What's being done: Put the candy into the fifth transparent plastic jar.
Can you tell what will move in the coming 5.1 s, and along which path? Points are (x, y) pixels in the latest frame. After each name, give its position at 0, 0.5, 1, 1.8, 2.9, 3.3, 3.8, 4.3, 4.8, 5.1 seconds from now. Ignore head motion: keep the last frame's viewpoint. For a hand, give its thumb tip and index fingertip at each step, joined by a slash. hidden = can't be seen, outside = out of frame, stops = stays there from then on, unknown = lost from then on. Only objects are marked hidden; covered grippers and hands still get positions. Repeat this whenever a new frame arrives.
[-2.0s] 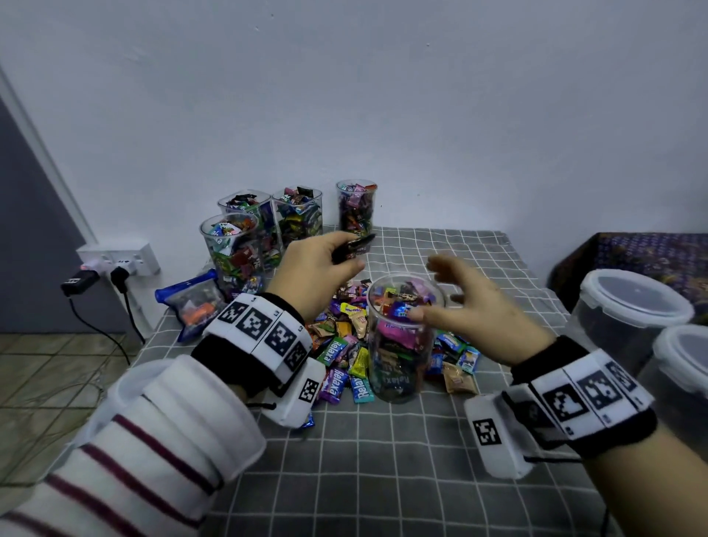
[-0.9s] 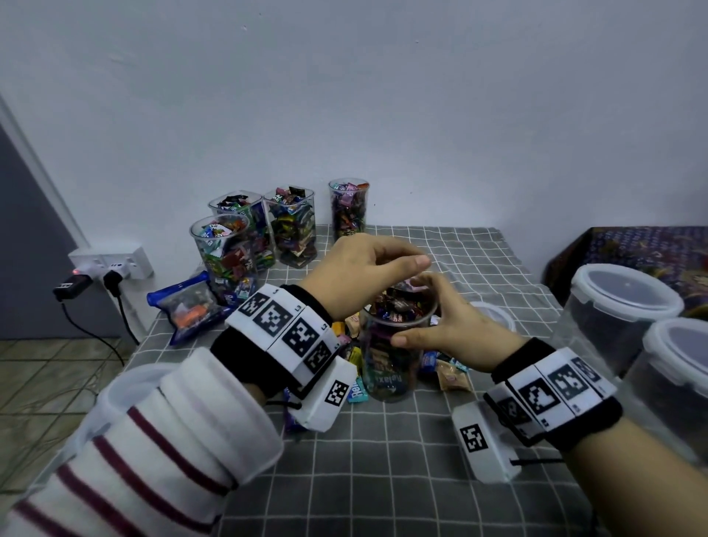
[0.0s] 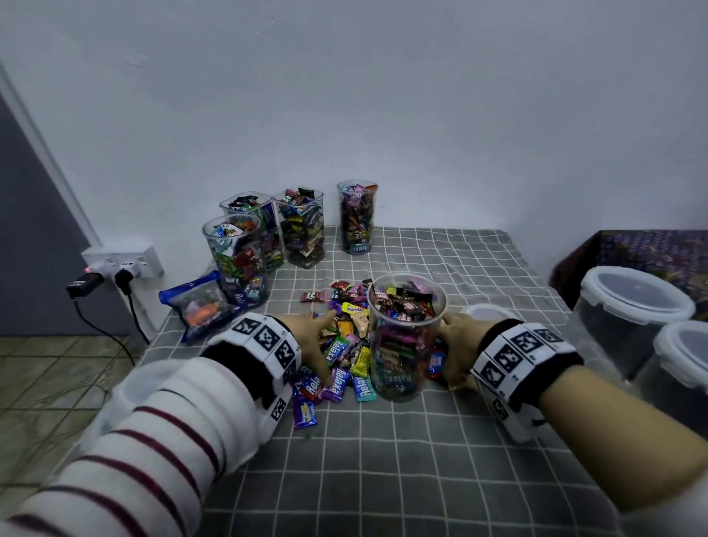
handful of wrapped candies: hidden hidden (329, 336) (329, 321) (336, 267) (395, 233) (415, 274) (418, 306) (407, 301) hidden
handful of wrapped candies: hidden hidden (440, 345) (448, 325) (396, 299) hidden hidden hidden hidden hidden
left hand: (328, 383)/(335, 308) (334, 383)/(347, 329) (331, 347)/(337, 333) (337, 322)/(339, 313) (347, 262)/(348, 257) (405, 229)/(412, 218) (433, 270)/(440, 263) (424, 283)/(442, 282) (349, 301)/(352, 269) (341, 397)/(356, 328)
right hand: (445, 380)/(420, 318) (440, 374)/(416, 341) (434, 359)/(420, 347) (454, 324)/(437, 327) (404, 283)/(403, 250) (399, 338)/(417, 272) (400, 338)/(413, 273) (399, 337)/(414, 278) (436, 362)/(433, 289) (454, 394)/(420, 330)

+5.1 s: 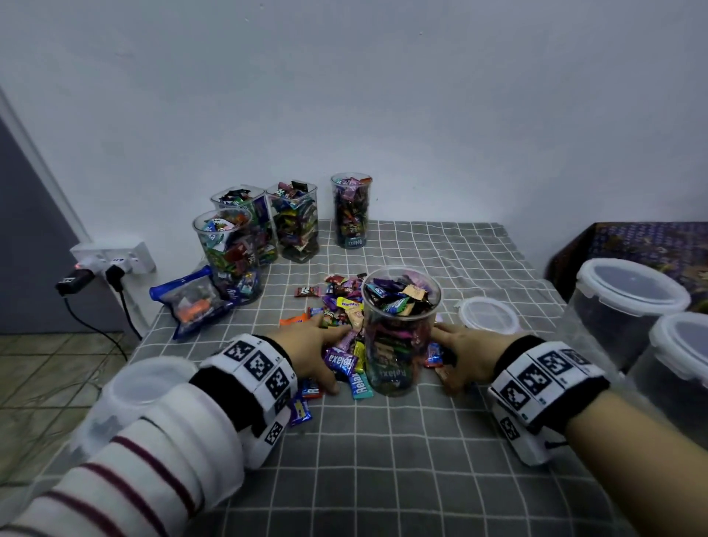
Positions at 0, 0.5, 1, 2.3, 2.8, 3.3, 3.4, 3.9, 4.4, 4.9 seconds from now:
clear plastic jar full of candy: (396, 334) (396, 334) (396, 334) (396, 334) (396, 336) (396, 339) (397, 339) (394, 334) (386, 329) (305, 233)
handful of wrapped candies: hidden (342, 353) (334, 331) (366, 254) hidden hidden hidden hidden hidden hidden
handful of wrapped candies: hidden (438, 352) (440, 344) (408, 289) (408, 289) hidden hidden hidden hidden hidden
left hand: (335, 392)/(350, 323) (343, 361)/(354, 339) (342, 342)/(344, 324) (382, 264)/(374, 246) (369, 266)/(369, 264) (411, 285)/(416, 272) (413, 290)/(418, 283) (419, 332)/(373, 255) (413, 331)/(380, 273) (327, 223)/(287, 191)
right hand: (449, 387)/(414, 324) (440, 358)/(414, 344) (442, 346)/(423, 347) (414, 318)/(424, 261) (403, 342)/(402, 286) (398, 341)/(403, 282) (400, 342)/(402, 289) (402, 410)/(422, 351) (391, 445)/(417, 384) (392, 426)/(418, 371)

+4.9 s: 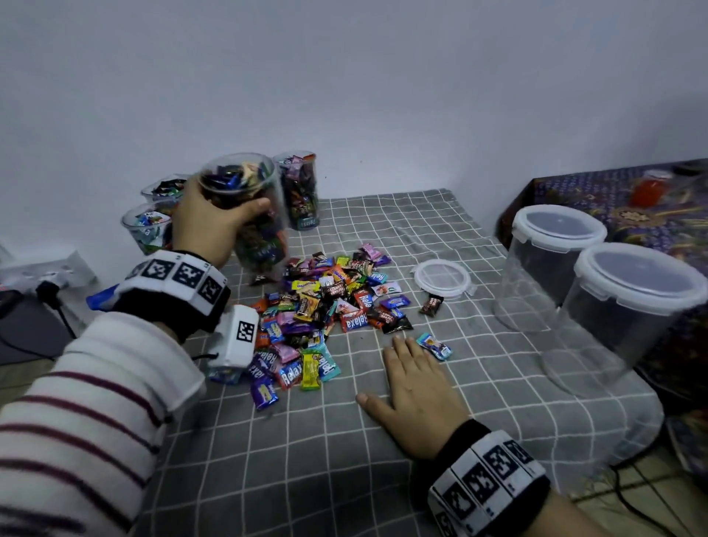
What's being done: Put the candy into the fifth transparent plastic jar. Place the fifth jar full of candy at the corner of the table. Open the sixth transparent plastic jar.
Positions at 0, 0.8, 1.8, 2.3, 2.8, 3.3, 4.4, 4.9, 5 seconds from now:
clear plastic jar full of candy: (250, 216) (241, 229) stops
clear plastic jar: (540, 272) (540, 272) (540, 272) (533, 269) (388, 280) (353, 309) (358, 314) stops
round clip-on plastic lid: (559, 227) (559, 227) (559, 227) (548, 221) (393, 226) (349, 262) stops
left hand: (269, 201)/(222, 174) (259, 217)/(199, 198) (542, 266)/(489, 206) (557, 266)/(514, 227) (399, 286)/(392, 233) (366, 324)/(347, 261) (376, 306)/(355, 253) (369, 301)/(346, 248) (374, 299)/(347, 249)
right hand: (357, 391)/(381, 337) (362, 386)/(379, 332) (454, 373)/(469, 325) (444, 374)/(466, 323) (441, 371)/(453, 323) (403, 368)/(434, 325) (338, 286)/(343, 256) (339, 292)/(336, 257) (344, 292)/(342, 256)

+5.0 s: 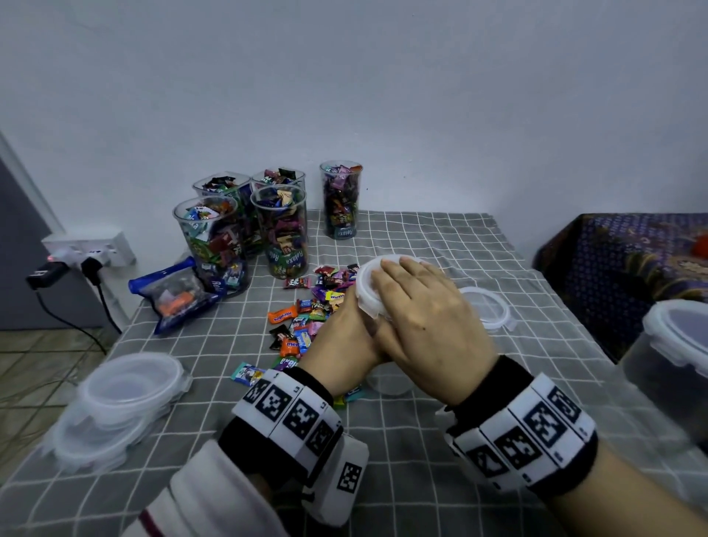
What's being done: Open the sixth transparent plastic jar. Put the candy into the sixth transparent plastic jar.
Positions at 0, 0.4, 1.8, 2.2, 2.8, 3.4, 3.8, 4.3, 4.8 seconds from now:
round clip-on plastic lid: (393, 285) (389, 284) (439, 236) (474, 312) (495, 313) (513, 314) stops
left hand: (412, 324)/(388, 267) (384, 322)/(392, 298) (418, 359)/(391, 287) (418, 360)/(389, 286) (412, 357)/(387, 287) (349, 384)/(334, 294) (317, 351)/(315, 286) (353, 280)/(335, 254) (362, 296)/(363, 281)
right hand: (383, 313)/(384, 275) (350, 306)/(375, 285) (475, 185)/(481, 215) (501, 247)/(495, 242) (489, 318)/(495, 297) (449, 362)/(450, 334) (412, 334)/(412, 324) (392, 278)/(395, 271) (366, 306)/(357, 291)

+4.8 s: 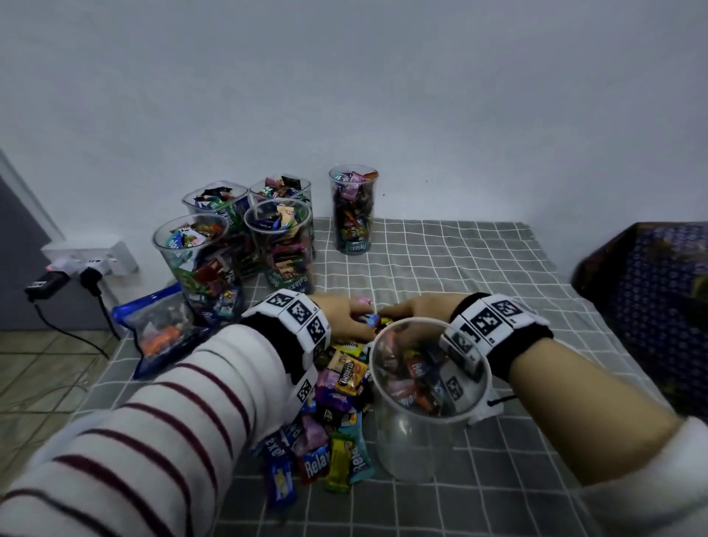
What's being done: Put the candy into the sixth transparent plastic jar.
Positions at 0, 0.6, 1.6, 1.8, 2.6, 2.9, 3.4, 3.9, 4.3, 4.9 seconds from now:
clear plastic jar: (421, 401) (421, 401) (421, 401) (421, 401) (412, 414) (417, 420) (415, 425) (411, 395) stops
handful of wrapped candies: hidden (345, 319) (346, 309) (346, 306) (434, 346) (444, 365) hidden hidden hidden hidden
handful of wrapped candies: hidden (426, 323) (422, 352) (412, 488) hidden hidden hidden hidden hidden hidden
left hand: (376, 335)/(378, 312) (351, 328)/(351, 324) (348, 300)/(352, 299) (348, 297)/(352, 297) (435, 343)/(443, 337) (453, 377)/(454, 359) (461, 361)/(479, 356) (330, 404)/(335, 323) (329, 451)/(326, 338) (319, 378)/(327, 356)
right hand: (380, 354)/(370, 326) (419, 331)/(411, 326) (429, 372)/(404, 352) (425, 367)/(399, 330) (409, 451)/(428, 351) (407, 447)/(429, 351) (404, 443)/(434, 340) (439, 433)/(433, 343) (426, 429)/(424, 336) (431, 381)/(435, 375)

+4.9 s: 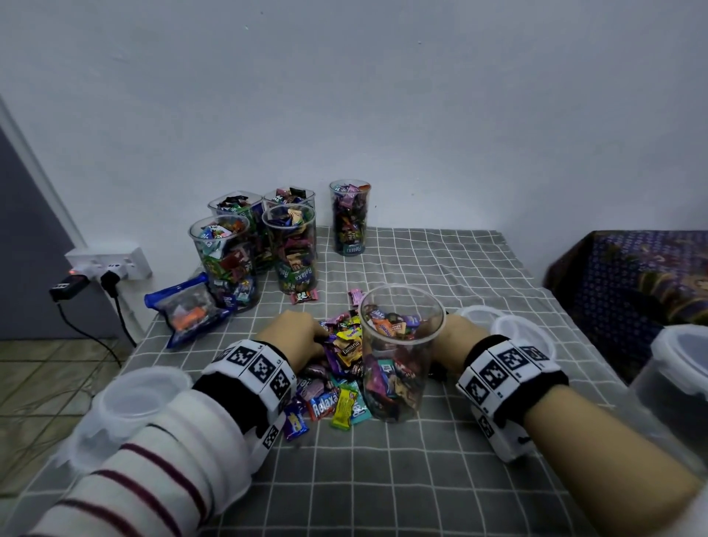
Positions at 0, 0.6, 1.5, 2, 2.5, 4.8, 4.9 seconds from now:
handful of wrapped candies: (323, 337) (319, 328) (340, 286) (356, 274) (400, 274) hidden hidden
handful of wrapped candies: hidden (431, 329) (421, 278) hidden hidden hidden hidden
left hand: (323, 343)/(329, 329) (319, 322)/(322, 319) (331, 268)/(337, 267) (344, 255)/(353, 255) (385, 257)/(398, 251) (356, 347)/(347, 318) (349, 365)/(349, 330)
right hand: (415, 349)/(419, 347) (420, 327)/(419, 328) (409, 291)/(391, 270) (398, 301)/(405, 248) (395, 363)/(408, 294) (405, 346)/(389, 333) (403, 344)/(387, 328)

